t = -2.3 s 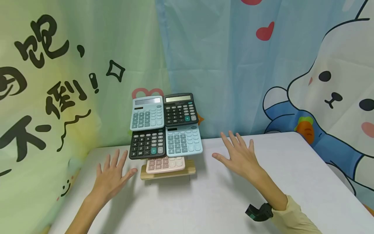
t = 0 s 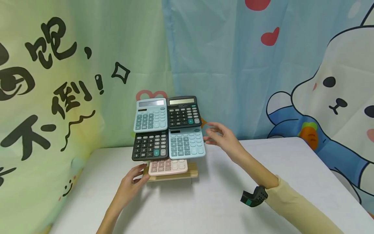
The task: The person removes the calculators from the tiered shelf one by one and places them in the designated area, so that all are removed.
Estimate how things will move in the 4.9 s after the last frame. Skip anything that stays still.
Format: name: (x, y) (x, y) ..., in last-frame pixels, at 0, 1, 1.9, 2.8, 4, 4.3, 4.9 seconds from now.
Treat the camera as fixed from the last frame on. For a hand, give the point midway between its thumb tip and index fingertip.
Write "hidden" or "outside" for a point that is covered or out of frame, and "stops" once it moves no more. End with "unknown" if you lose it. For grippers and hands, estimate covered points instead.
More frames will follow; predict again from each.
right hand: (211, 127) (207, 118) (204, 117) stops

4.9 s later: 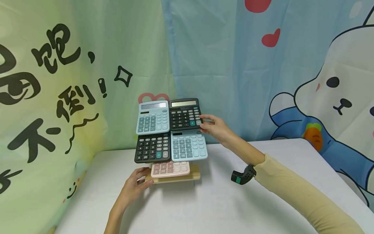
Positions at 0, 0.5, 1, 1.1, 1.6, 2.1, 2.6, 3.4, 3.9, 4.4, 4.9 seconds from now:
black calculator: (185, 114) (186, 114) (186, 114) (186, 114) (186, 113) (190, 109) (203, 107) (226, 117) (228, 124) (229, 129) (228, 138)
right hand: (204, 120) (204, 120) (205, 119) (205, 119) (206, 119) (211, 117) (224, 116) (247, 125) (250, 132) (250, 137) (248, 145)

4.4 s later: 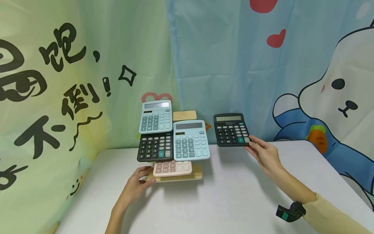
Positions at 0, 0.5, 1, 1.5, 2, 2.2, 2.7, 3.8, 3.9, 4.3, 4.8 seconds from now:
black calculator: (231, 129) (230, 139) (228, 142) (229, 150) (229, 152) (229, 153) stops
right hand: (253, 138) (251, 146) (249, 149) (249, 156) (249, 158) (250, 159) (249, 160) (248, 163) stops

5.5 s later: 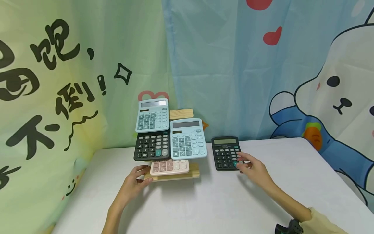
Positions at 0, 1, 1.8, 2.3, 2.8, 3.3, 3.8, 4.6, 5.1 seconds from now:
right hand: (240, 157) (222, 158) (217, 154) (213, 147) (203, 141) (191, 132) (178, 123) (172, 121) (171, 123)

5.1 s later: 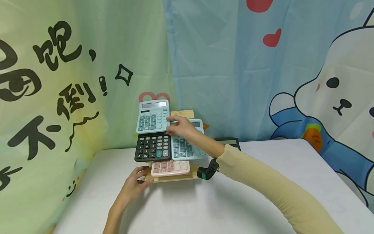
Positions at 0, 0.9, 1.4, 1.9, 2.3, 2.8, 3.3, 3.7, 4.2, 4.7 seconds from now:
light blue calculator: (154, 116) (154, 117) (154, 116) (154, 116) (154, 116) (153, 116) (153, 114) (155, 112) (165, 110) (181, 110)
right hand: (171, 124) (171, 123) (171, 123) (171, 123) (171, 123) (172, 122) (172, 121) (174, 119) (187, 118) (203, 118)

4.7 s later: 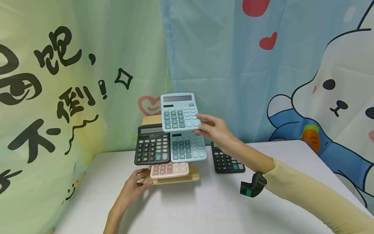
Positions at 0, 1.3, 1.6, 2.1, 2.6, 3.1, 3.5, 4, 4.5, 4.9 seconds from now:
light blue calculator: (179, 112) (234, 120) (241, 126) (251, 132) (257, 138) (259, 145) (259, 149) (258, 151) stops
right hand: (202, 120) (253, 129) (261, 134) (270, 141) (276, 145) (279, 151) (279, 155) stops

